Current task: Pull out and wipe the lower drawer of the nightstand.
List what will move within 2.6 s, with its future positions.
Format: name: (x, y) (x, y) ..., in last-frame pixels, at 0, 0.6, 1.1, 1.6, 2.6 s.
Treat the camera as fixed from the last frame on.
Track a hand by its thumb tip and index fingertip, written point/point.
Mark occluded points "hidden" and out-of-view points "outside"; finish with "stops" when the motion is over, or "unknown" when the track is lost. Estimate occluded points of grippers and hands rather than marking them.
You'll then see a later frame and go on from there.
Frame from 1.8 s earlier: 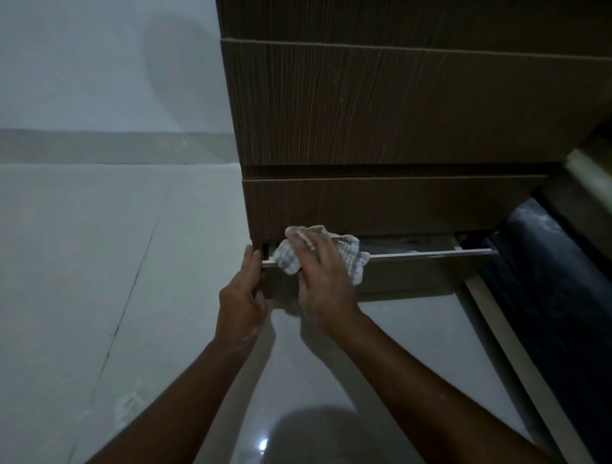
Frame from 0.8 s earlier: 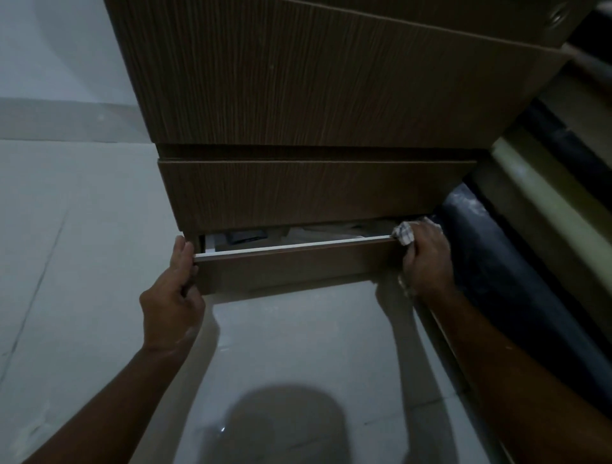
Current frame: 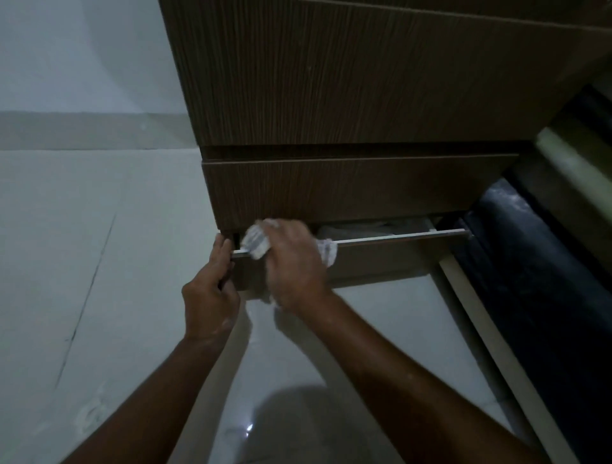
white checkered cloth: (282, 244) (382, 242) (441, 226) (332, 238) (435, 237)
left hand: (221, 280)/(222, 239) (221, 282)/(222, 244) (220, 283)/(221, 245) (227, 269)/(222, 242) (228, 266)/(218, 244)
right hand: (269, 252)/(262, 222) (364, 252)/(362, 245) (441, 240)/(446, 224) (342, 233)/(329, 217) (430, 250)/(426, 234)

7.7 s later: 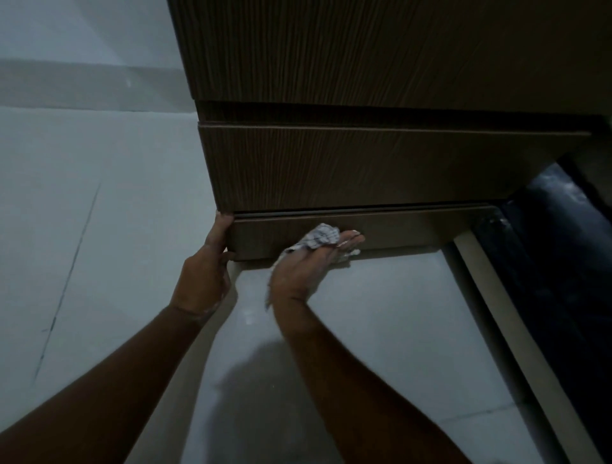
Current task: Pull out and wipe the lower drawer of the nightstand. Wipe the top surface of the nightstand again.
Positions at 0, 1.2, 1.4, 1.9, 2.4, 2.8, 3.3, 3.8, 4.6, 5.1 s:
white checkered cloth: hidden (384, 275) (358, 277) (338, 270) (343, 268) (356, 266) (350, 263) (392, 234) outside outside

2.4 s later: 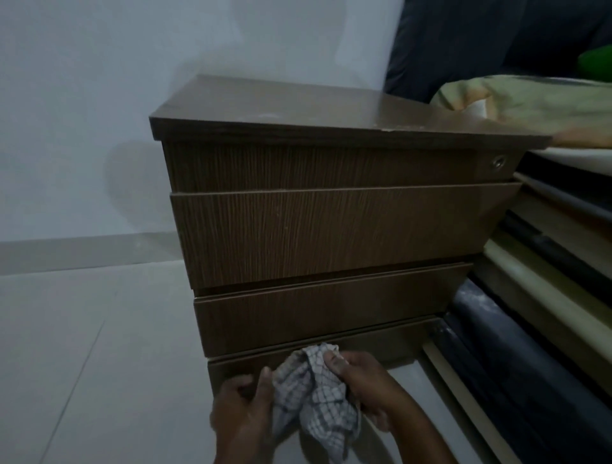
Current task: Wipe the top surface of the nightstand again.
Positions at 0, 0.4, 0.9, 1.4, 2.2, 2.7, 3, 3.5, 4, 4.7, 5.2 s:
white checkered cloth: (317, 397) (325, 394) (319, 392) (341, 364) (470, 107) (323, 120) (275, 145) (447, 44) (472, 113) (493, 113) (452, 133)
left hand: (270, 364)/(263, 382) (309, 377)/(309, 380) (305, 373)/(304, 365) (345, 341)/(345, 342) (159, 41)/(151, 62) (155, 83)/(198, 86) (162, 84)/(201, 82) outside (528, 138)/(482, 112) (473, 92)/(462, 76) (454, 136)/(431, 116)
right hand: (325, 353)/(315, 370) (330, 350)/(324, 347) (315, 379)/(320, 371) (341, 339)/(329, 340) (478, 89)/(471, 85) (286, 110)/(299, 116) (206, 153)/(197, 115) (489, 14)/(464, 23) (486, 109)/(467, 102) (507, 105)/(489, 104) (471, 120)/(462, 107)

